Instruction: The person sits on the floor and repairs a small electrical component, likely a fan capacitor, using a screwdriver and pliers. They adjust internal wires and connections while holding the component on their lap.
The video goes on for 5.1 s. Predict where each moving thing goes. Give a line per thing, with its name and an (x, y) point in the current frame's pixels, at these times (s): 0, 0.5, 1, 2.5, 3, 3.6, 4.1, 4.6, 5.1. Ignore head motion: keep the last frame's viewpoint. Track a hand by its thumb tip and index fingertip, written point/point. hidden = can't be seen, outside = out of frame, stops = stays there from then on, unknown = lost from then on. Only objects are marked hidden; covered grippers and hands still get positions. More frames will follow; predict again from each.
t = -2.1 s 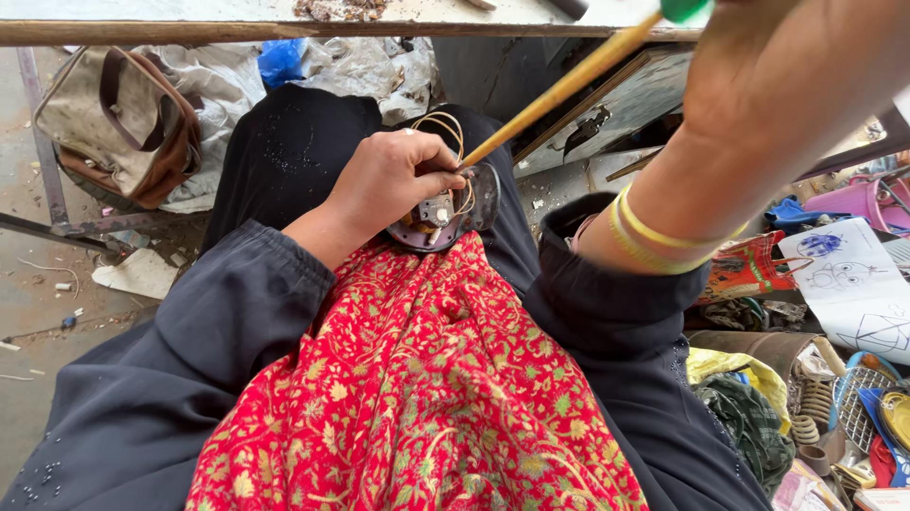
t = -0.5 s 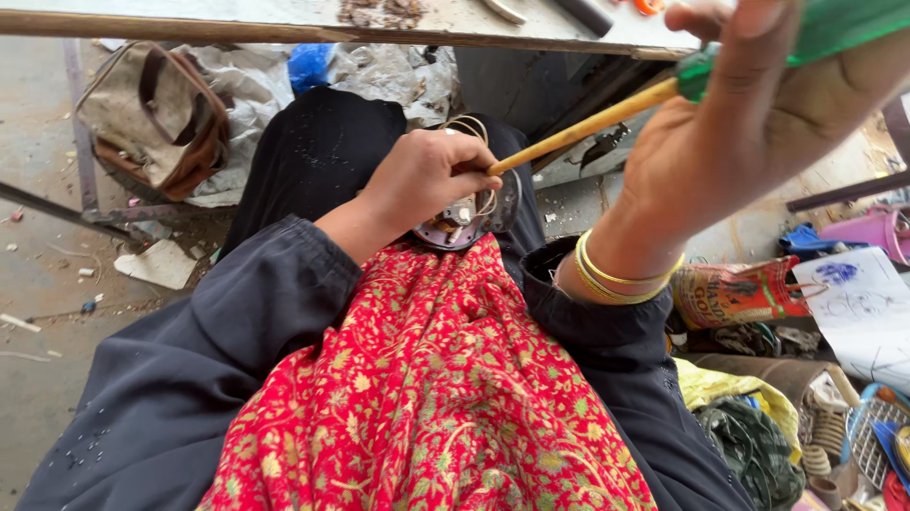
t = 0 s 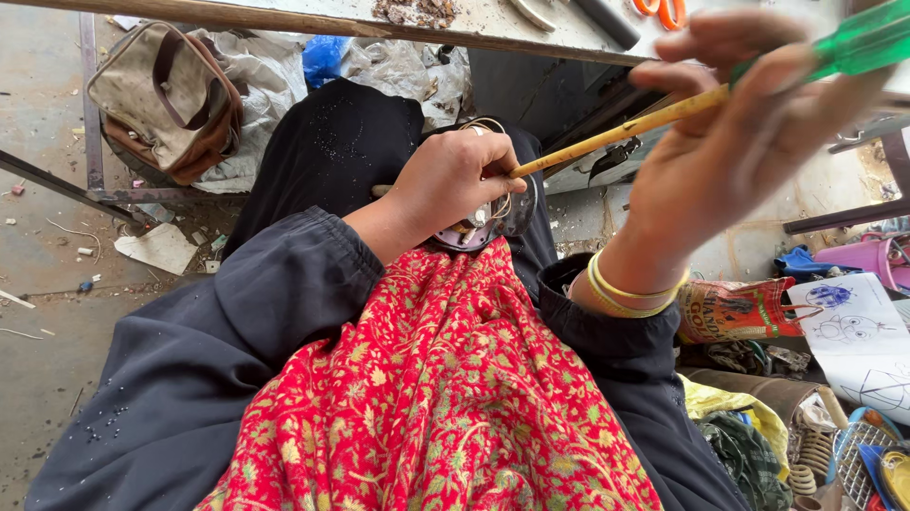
long screwdriver with green handle and yellow shaft: (704, 99) (699, 158) (689, 180) (705, 91) (701, 82) (685, 81) (797, 61) outside outside
left hand: (525, 189)/(505, 176) (485, 172)/(503, 142) (491, 159)/(493, 152) (502, 187)/(505, 171) (509, 188)/(500, 171) (503, 194)/(486, 178) (481, 198)/(491, 182) (487, 197)/(478, 182) (487, 192)/(479, 183)
right hand: (785, 82)/(840, 35) (566, 152)/(553, 134) (551, 164)/(536, 142) (564, 148)/(585, 136) (552, 153)/(569, 125) (546, 161)/(553, 130) (619, 145)/(624, 105) (737, 137)/(755, 102) (794, 134)/(819, 100)

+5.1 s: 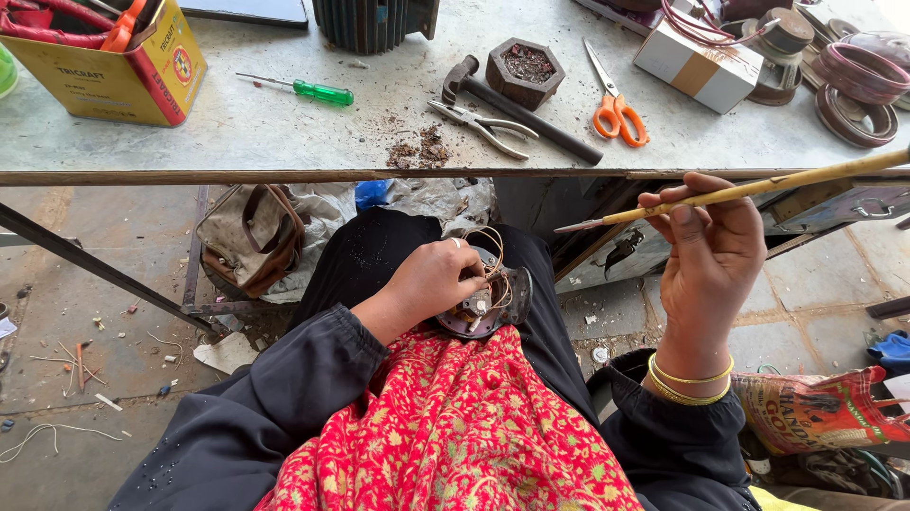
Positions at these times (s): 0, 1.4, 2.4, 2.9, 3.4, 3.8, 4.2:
long screwdriver with green handle and yellow shaft: (761, 186) (770, 195) (766, 195) (766, 196) (766, 200) (803, 208) (844, 202)
left hand: (483, 281)/(476, 275) (474, 281)/(475, 274) (479, 283)/(473, 274) (473, 285)/(477, 276) (475, 271)/(472, 263) (485, 154)/(483, 147) (514, 71)/(514, 63)
right hand: (682, 205)/(691, 180) (728, 198)/(744, 181) (733, 196)/(748, 182) (729, 197)/(744, 182) (738, 200)/(755, 179) (789, 199)/(803, 185) (803, 195)/(827, 172)

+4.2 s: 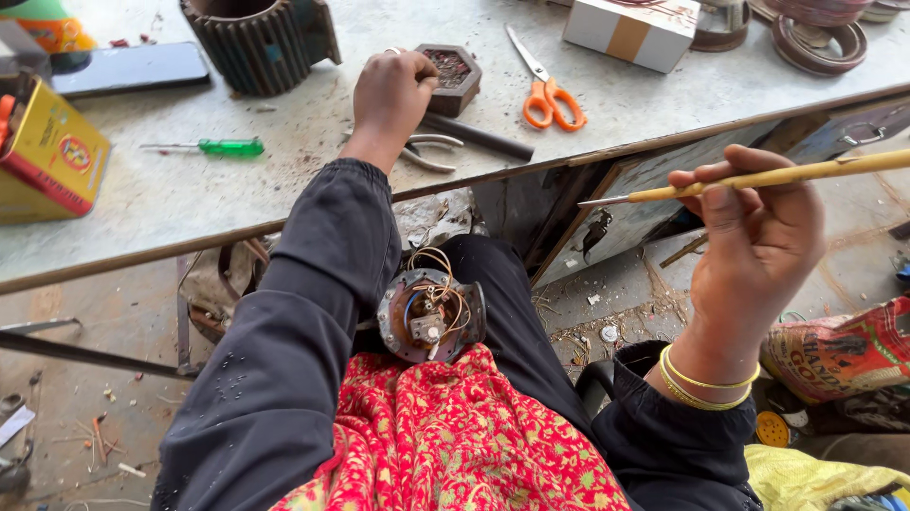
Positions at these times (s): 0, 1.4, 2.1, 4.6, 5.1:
long screwdriver with green handle and yellow shaft: (761, 179) (537, 222) (523, 222) hidden (521, 129)
round motor assembly with wires: (429, 315) (418, 325) (419, 326) (438, 333) (442, 331)
left hand: (434, 78)/(432, 70) (407, 303)/(406, 296) (412, 292)/(394, 298) (419, 337)/(413, 327) (423, 335)/(419, 324)
right hand: (717, 178)/(739, 148) (469, 260)/(468, 251) (498, 243)/(493, 232) unknown

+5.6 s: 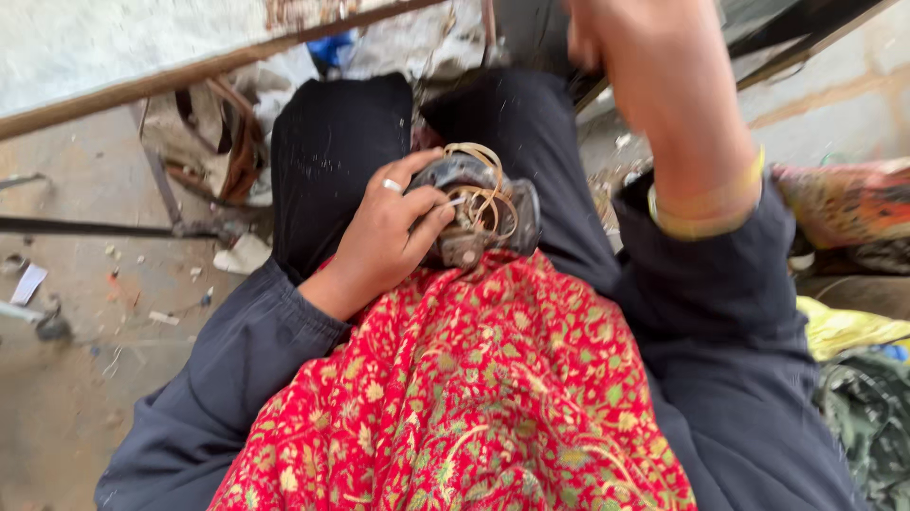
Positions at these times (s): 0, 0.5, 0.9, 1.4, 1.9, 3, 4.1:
metal long-nose pliers: hidden (575, 104) (541, 140) (524, 189) (511, 200) (509, 223) (512, 239)
round motor assembly with wires: (476, 212) (478, 204) (474, 207) (470, 190) (462, 202) stops
left hand: (447, 216)/(442, 208) (453, 219)/(456, 180) (471, 246)/(487, 221) (472, 243)/(473, 227) (462, 232)/(452, 170) (461, 243)/(434, 209) (465, 232)/(440, 190)
right hand: (547, 6)/(539, 18) (590, 128)/(539, 114) (574, 177)/(522, 158) (549, 212)/(509, 206) (538, 218)/(504, 221) (538, 240)/(513, 245) (559, 270)/(516, 266)

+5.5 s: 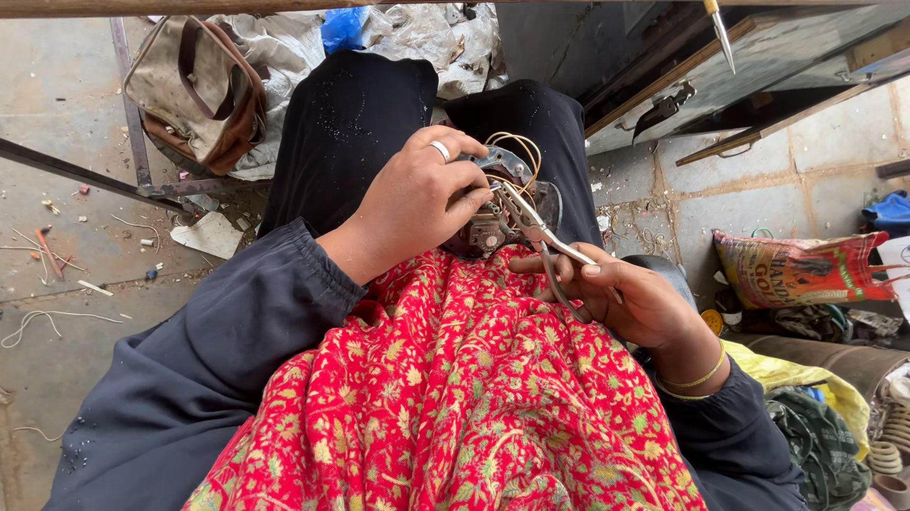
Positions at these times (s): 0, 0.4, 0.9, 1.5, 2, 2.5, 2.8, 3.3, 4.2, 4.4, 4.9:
metal long-nose pliers: (543, 237) (531, 238) (530, 245) (531, 245) (530, 246) (538, 248) (546, 249) (575, 233) (542, 243) stops
round motor assembly with wires: (500, 203) (505, 202) (504, 206) (511, 205) (512, 208) (513, 212) (515, 204) (512, 183) (510, 180) (509, 180) (504, 175)
left hand: (486, 196)/(479, 187) (493, 208)/(488, 198) (486, 244)/(484, 137) (483, 260)/(483, 133) (489, 260)/(485, 135) (491, 262)/(496, 139) (499, 253)/(501, 139) (505, 194)/(513, 178) (502, 193)/(517, 171) (508, 191)/(529, 167) (505, 185)/(505, 169)
right hand: (582, 266)/(544, 260) (558, 261)/(524, 248) (528, 285)/(534, 254) (526, 294)/(523, 277) (534, 294)/(536, 258) (538, 298)/(521, 272) (561, 284)/(534, 254) (597, 266)/(566, 248) (572, 273)/(542, 253) (580, 269)/(550, 248) (578, 272)/(550, 250)

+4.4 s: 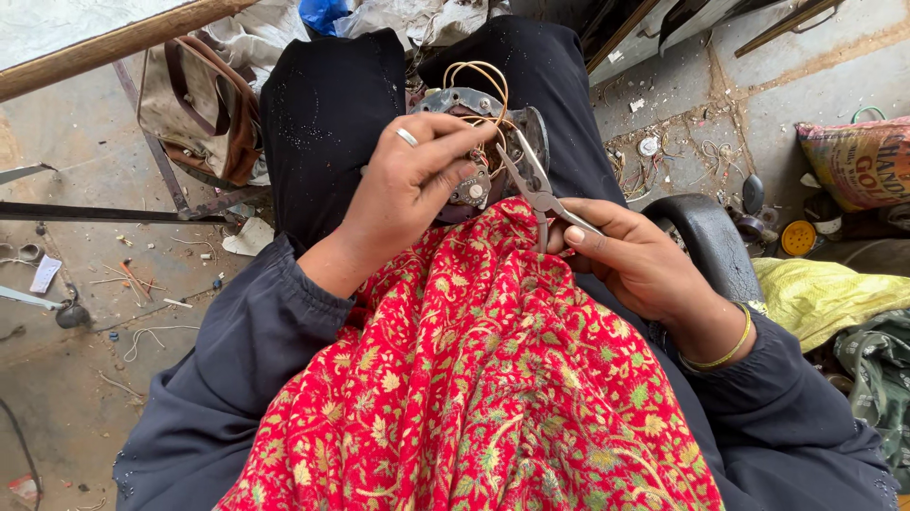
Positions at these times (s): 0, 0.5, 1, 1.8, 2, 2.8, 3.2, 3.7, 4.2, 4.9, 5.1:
metal long-nose pliers: (542, 200) (539, 203) (529, 210) (551, 190) (567, 177) (553, 181) (533, 209) (536, 206) (530, 212) stops
round motor assembly with wires: (472, 153) (468, 146) (468, 140) (474, 128) (454, 124) (456, 118) (468, 116) stops
small whitish connector piece: hidden hidden hidden hidden hidden hidden (480, 161) (482, 144) (483, 152) (497, 169) (502, 176)
left hand: (470, 167)/(484, 136) (467, 160)/(463, 142) (459, 129)/(458, 120) (469, 164)/(470, 123) (484, 190)/(501, 173) (492, 177)/(504, 156) (479, 172)/(485, 151) (476, 165)/(486, 130) (474, 162)/(487, 143) (479, 171)/(495, 136) (486, 180)/(504, 138)
right hand: (578, 232)/(545, 211) (578, 234)/(547, 214) (562, 244)/(534, 218) (580, 221)/(556, 196) (599, 210)/(572, 185) (590, 212)/(558, 189) (569, 239)/(533, 213) (570, 235)/(536, 209) (572, 236)/(529, 215) stops

